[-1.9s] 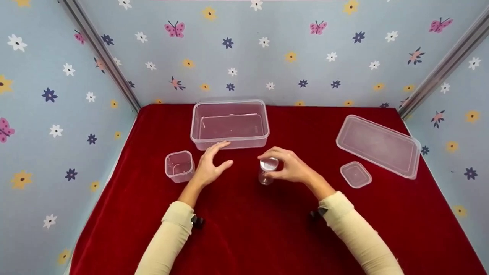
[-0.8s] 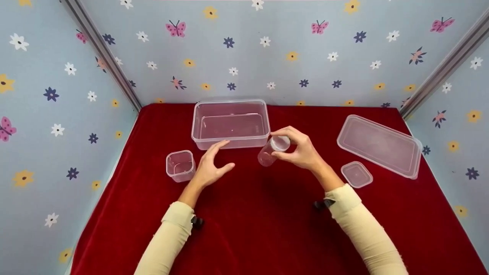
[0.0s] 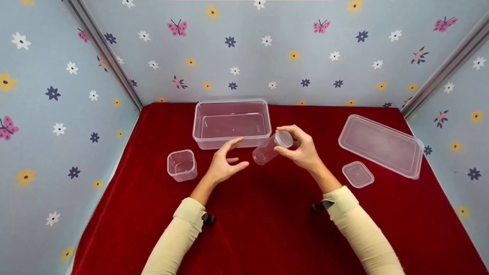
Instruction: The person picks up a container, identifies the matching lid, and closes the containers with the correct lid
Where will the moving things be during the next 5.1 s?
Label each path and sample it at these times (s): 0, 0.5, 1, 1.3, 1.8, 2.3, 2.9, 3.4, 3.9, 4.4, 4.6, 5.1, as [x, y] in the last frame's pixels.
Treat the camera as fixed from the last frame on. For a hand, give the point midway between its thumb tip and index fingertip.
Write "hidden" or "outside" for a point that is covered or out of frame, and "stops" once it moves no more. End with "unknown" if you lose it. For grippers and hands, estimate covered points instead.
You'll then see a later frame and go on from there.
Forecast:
clear cylindrical jar with screw lid: [272, 147] [271, 149] [268, 149] [267, 150] [267, 150] [265, 150] [263, 152] stops
left hand: [240, 147] [249, 147] [255, 150] [256, 152] [257, 152] [255, 152] [252, 153] stops
right hand: [271, 136] [270, 136] [266, 137] [266, 138] [266, 138] [272, 134] [269, 142] [269, 143] [269, 142] [268, 144] [269, 143] [269, 148]

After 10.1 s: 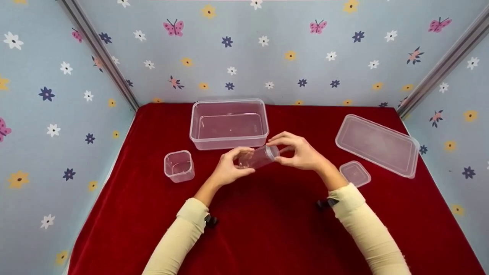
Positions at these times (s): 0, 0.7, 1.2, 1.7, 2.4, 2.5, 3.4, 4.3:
clear cylindrical jar with screw lid: [258, 157] [258, 157] [258, 157] [258, 157] [259, 156] [259, 156] [261, 154] [274, 140]
left hand: [249, 157] [249, 157] [249, 157] [248, 156] [249, 156] [249, 156] [250, 154] [237, 154]
right hand: [265, 150] [267, 145] [267, 149] [266, 146] [266, 149] [266, 148] [266, 147] [280, 136]

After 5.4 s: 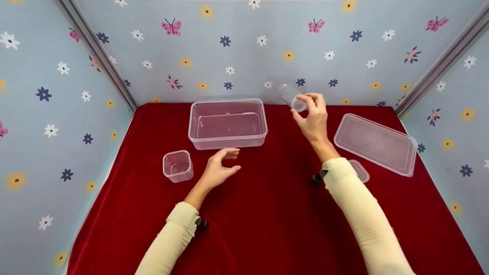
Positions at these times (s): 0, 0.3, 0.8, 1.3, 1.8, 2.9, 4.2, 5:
clear cylindrical jar with screw lid: [293, 98] [295, 100] [300, 112] [300, 118] [298, 116] [296, 111] stops
left hand: [234, 156] [232, 156] [230, 157] [230, 158] [230, 157] [228, 157] [215, 145] [194, 144]
right hand: [289, 100] [291, 101] [295, 109] [296, 114] [292, 113] [289, 112] [292, 108] [299, 113]

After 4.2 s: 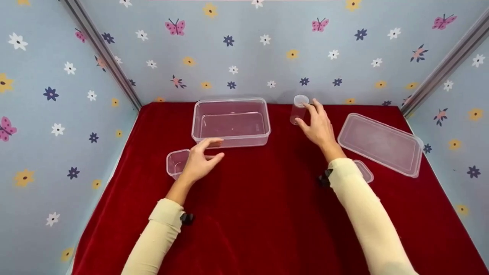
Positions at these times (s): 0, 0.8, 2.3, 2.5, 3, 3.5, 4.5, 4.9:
left hand: [218, 144] [197, 143] [178, 151] [180, 155] [179, 159] [177, 158] [178, 156] [181, 155]
right hand: [295, 108] [303, 112] [316, 125] [316, 126] [316, 128] stops

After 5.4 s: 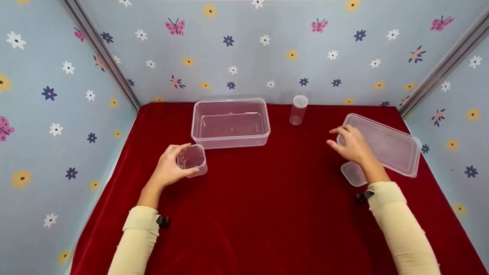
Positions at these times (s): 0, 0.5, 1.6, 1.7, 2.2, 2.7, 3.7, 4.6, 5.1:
small clear square container: [192, 160] [202, 157] [226, 150] [228, 150] [236, 151] [243, 154] [253, 165] [256, 170] [256, 170]
left hand: [189, 154] [199, 151] [224, 144] [226, 144] [235, 146] [241, 149] [250, 160] [254, 165] [254, 166]
right hand: [323, 134] [329, 137] [345, 140] [346, 140] [346, 143] [348, 149] [346, 157] [344, 161] [346, 161]

